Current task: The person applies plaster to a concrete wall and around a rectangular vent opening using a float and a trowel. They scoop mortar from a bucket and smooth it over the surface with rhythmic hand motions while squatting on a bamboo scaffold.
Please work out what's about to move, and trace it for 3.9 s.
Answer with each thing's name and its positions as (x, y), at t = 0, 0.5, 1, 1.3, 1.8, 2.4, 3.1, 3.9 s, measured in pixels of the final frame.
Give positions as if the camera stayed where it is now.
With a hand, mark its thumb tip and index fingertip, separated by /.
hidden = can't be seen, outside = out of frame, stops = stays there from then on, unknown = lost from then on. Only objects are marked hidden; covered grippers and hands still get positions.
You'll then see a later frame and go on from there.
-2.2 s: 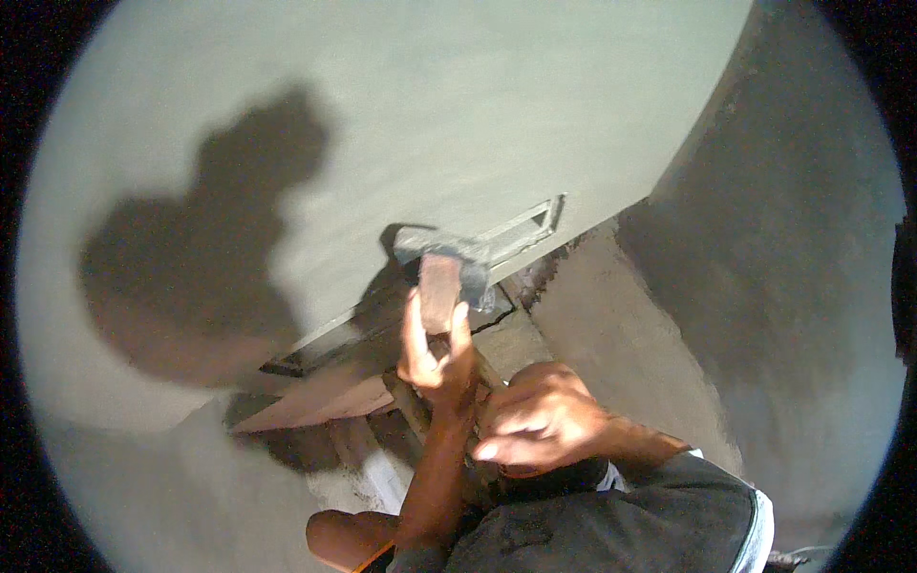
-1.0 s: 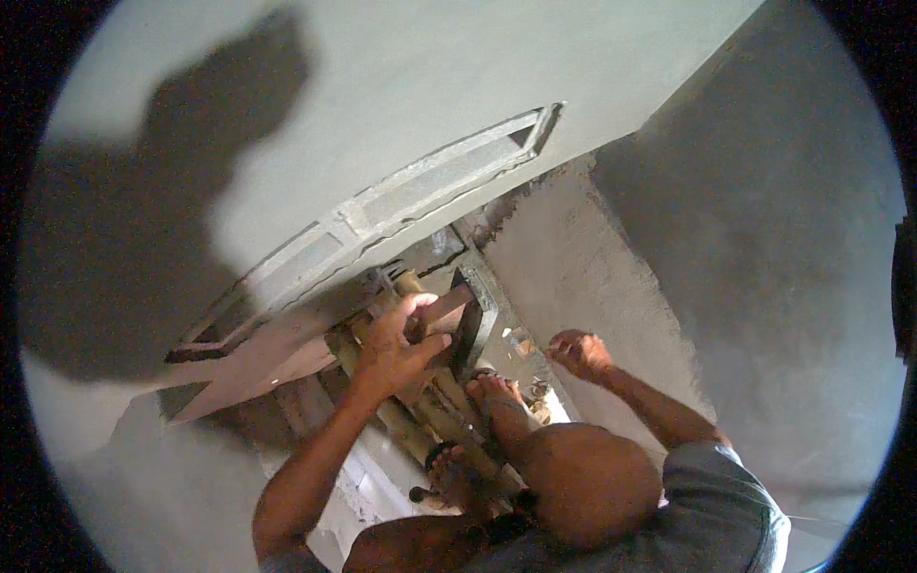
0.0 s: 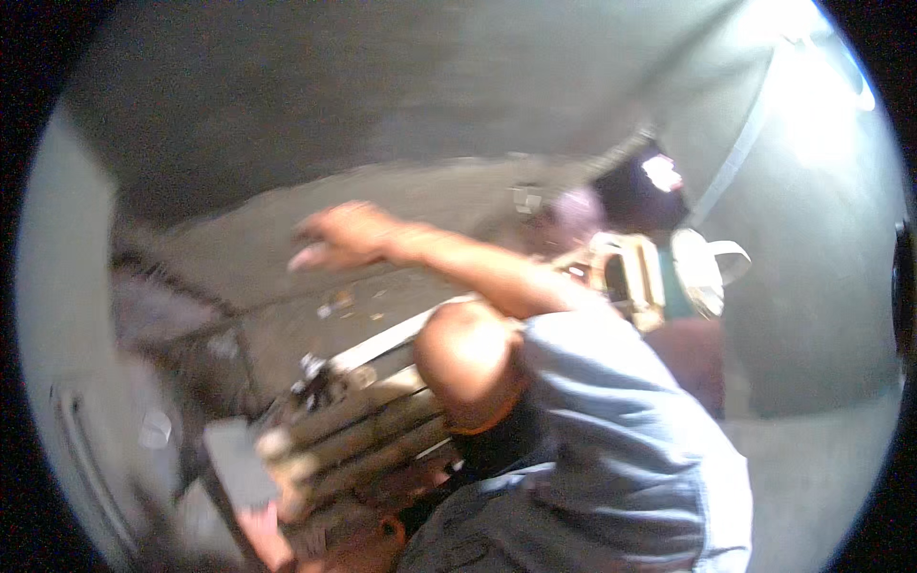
rectangular plastering float with wooden handle: (239, 464) (262, 390) (307, 289) (313, 299) (353, 303) (325, 346) (357, 296) (289, 299)
pointed steel trowel with wooden handle: hidden (624, 285) (619, 313) (646, 312) (495, 263) (381, 296) (395, 256) (415, 304)
left hand: (207, 421)/(215, 405) (196, 390)/(204, 388) (286, 267)/(291, 263) (288, 283)/(302, 289) (360, 331)/(355, 321) (310, 356)/(318, 349) (341, 319)/(346, 309) (274, 323)/(288, 301)
right hand: (316, 263)/(324, 237) (556, 276)/(552, 274) (631, 330)/(638, 329) (687, 341)/(681, 346) (549, 302)/(540, 299) (443, 313)/(424, 308) (418, 311)/(414, 292) (451, 330)/(448, 309)

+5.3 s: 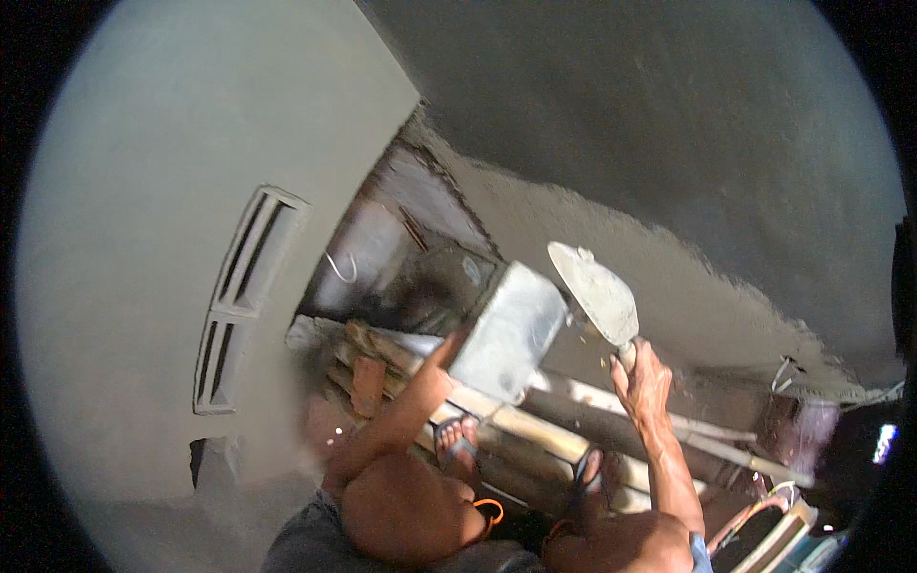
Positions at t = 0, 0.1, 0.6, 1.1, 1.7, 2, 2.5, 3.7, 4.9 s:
rectangular plastering float with wooden handle: (506, 331) (500, 324) (522, 347) (502, 308) (510, 333) (497, 308) (501, 320) (505, 322) (506, 326)
pointed steel trowel with wooden handle: (602, 302) (580, 328) (579, 304) (536, 390) (613, 297) (537, 394) (554, 345) (565, 376) (595, 391)
left hand: (471, 320)/(489, 319) (468, 321)/(485, 320) (503, 320)/(512, 317) (489, 298)/(484, 286) (500, 310)/(496, 293) (486, 295)/(477, 280) (485, 305)/(481, 289) (497, 336)/(479, 299) (465, 330)/(487, 328)
right hand: (612, 366)/(629, 348) (599, 385)/(614, 367) (601, 370)/(618, 352) (578, 426)/(593, 404) (621, 360)/(637, 356) (583, 430)/(599, 412) (599, 390)/(616, 377) (592, 433)/(605, 415) (616, 446)/(627, 431)

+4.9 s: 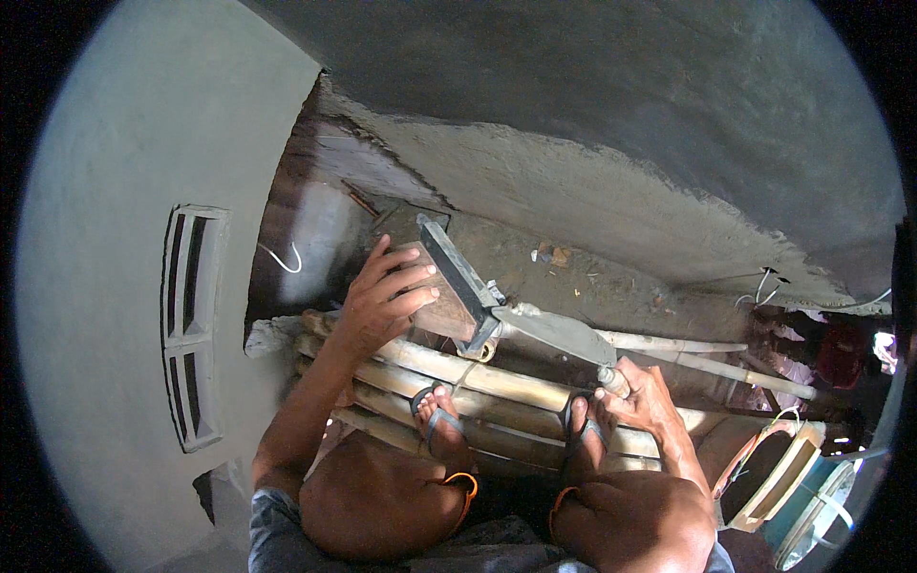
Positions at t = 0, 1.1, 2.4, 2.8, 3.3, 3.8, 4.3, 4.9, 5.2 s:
rectangular plastering float with wooden handle: (451, 286) (480, 320) (435, 257) (453, 272) (464, 291) (475, 303) (469, 266) (439, 266) (431, 263)
pointed steel trowel with wooden handle: (566, 338) (577, 260) (510, 340) (513, 338) (540, 307) (584, 293) (505, 334) (508, 314) (448, 323)
left hand: (409, 300)/(429, 293) (456, 326)/(457, 308) (419, 280)/(435, 269) (429, 276)/(453, 268) (445, 286)/(471, 285) (449, 296)/(468, 295) (450, 298)/(464, 294) (427, 282)/(441, 271) (447, 285)/(451, 271)
right hand: (600, 395)/(609, 377) (583, 318)/(595, 310) (556, 391)/(575, 374) (562, 374)/(576, 351) (580, 348)/(599, 335) (609, 340)/(625, 327) (555, 370)/(564, 343) (530, 370)/(542, 352) (486, 380)/(497, 354)

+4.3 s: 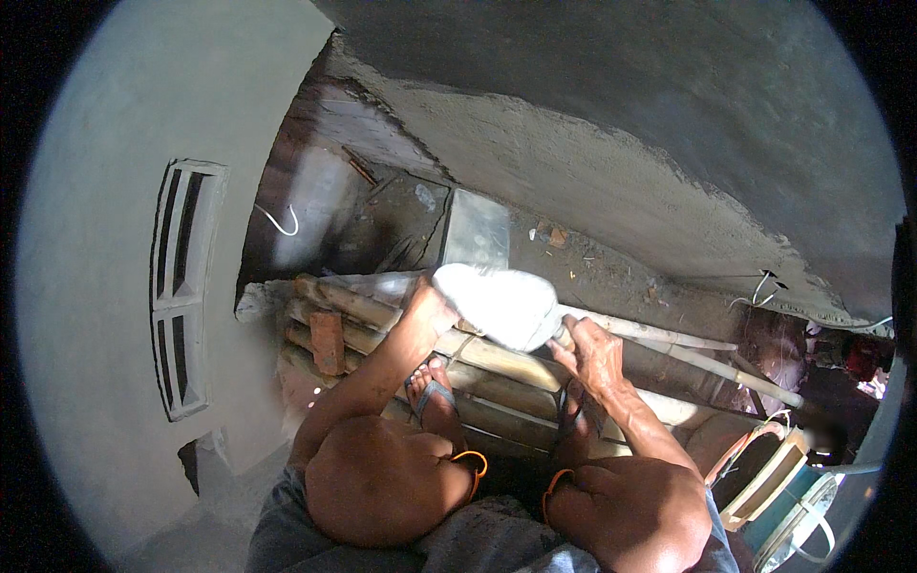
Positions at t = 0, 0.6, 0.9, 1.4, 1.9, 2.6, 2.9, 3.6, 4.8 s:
rectangular plastering float with wooden handle: (476, 236) (445, 235) (437, 231) (435, 230) (432, 226) (463, 253) (467, 278) (455, 249) (539, 231)
pointed steel trowel with wooden handle: (509, 308) (514, 288) (452, 293) (490, 277) (546, 284) (557, 238) (604, 233) (571, 308) (584, 330)
left hand: (455, 268)/(468, 265) (431, 250)/(446, 240) (452, 254)/(456, 241) (426, 246)/(452, 233) (431, 239)/(456, 229) (469, 262)/(510, 262) (452, 259)/(486, 260) (449, 249)/(472, 245) (499, 248)/(514, 244)
right hand: (557, 348)/(569, 322) (533, 347)/(545, 329) (488, 353)/(500, 328) (506, 339)/(518, 323) (543, 355)/(550, 332) (563, 308)/(572, 295) (613, 324)/(594, 335) (600, 372)/(586, 385) (606, 389)/(629, 366)

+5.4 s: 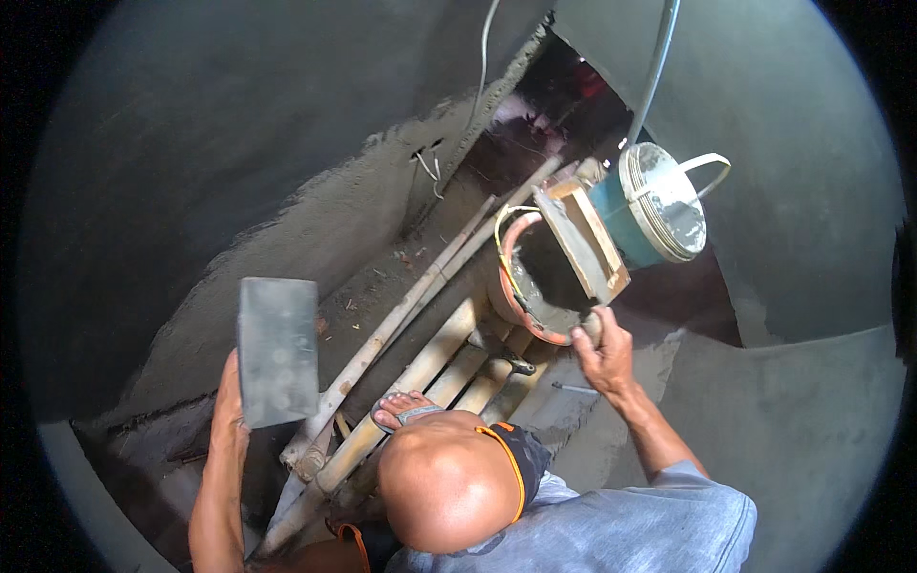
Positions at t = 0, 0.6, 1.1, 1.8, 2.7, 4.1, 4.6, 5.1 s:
rectangular plastering float with wooden handle: (278, 351) (256, 373) (278, 378) (271, 353) (259, 332) hidden hidden hidden
pointed steel trowel with wooden handle: (573, 255) (549, 299) hidden hidden hidden hidden hidden hidden
left hand: (251, 346)/(267, 343) (241, 381)/(257, 379) (253, 374)/(277, 377) (246, 358)/(264, 350) (217, 392)/(229, 397) outside outside unknown
right hand: (572, 331)/(582, 316) (573, 314)/(576, 307) (422, 427)/(418, 409) (461, 375)/(453, 354) (278, 336)/(266, 306) unknown

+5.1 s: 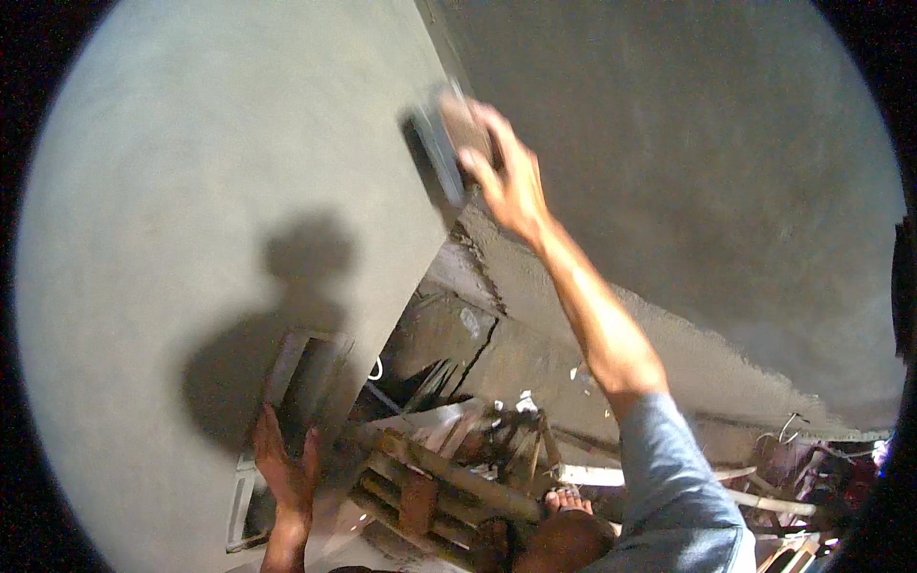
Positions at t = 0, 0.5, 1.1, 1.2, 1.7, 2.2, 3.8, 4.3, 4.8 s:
rectangular plastering float with wooden handle: (451, 140) (493, 233) (406, 80) outside (425, 182) (392, 284) (183, 303) (512, 379) (399, 480)
left hand: (310, 434)/(268, 404) (312, 437)/(269, 405) (318, 433)/(276, 402) (320, 428)/(277, 398) (311, 416)/(278, 387) (308, 417)/(277, 389) outside outside outside
right hand: (468, 155)/(478, 111) (495, 237)/(509, 206) (401, 70)/(448, 51) outside (434, 184)/(453, 138) (400, 310)/(420, 265) (230, 315)/(206, 296) (524, 379)/(538, 344) (386, 467)/(392, 460)

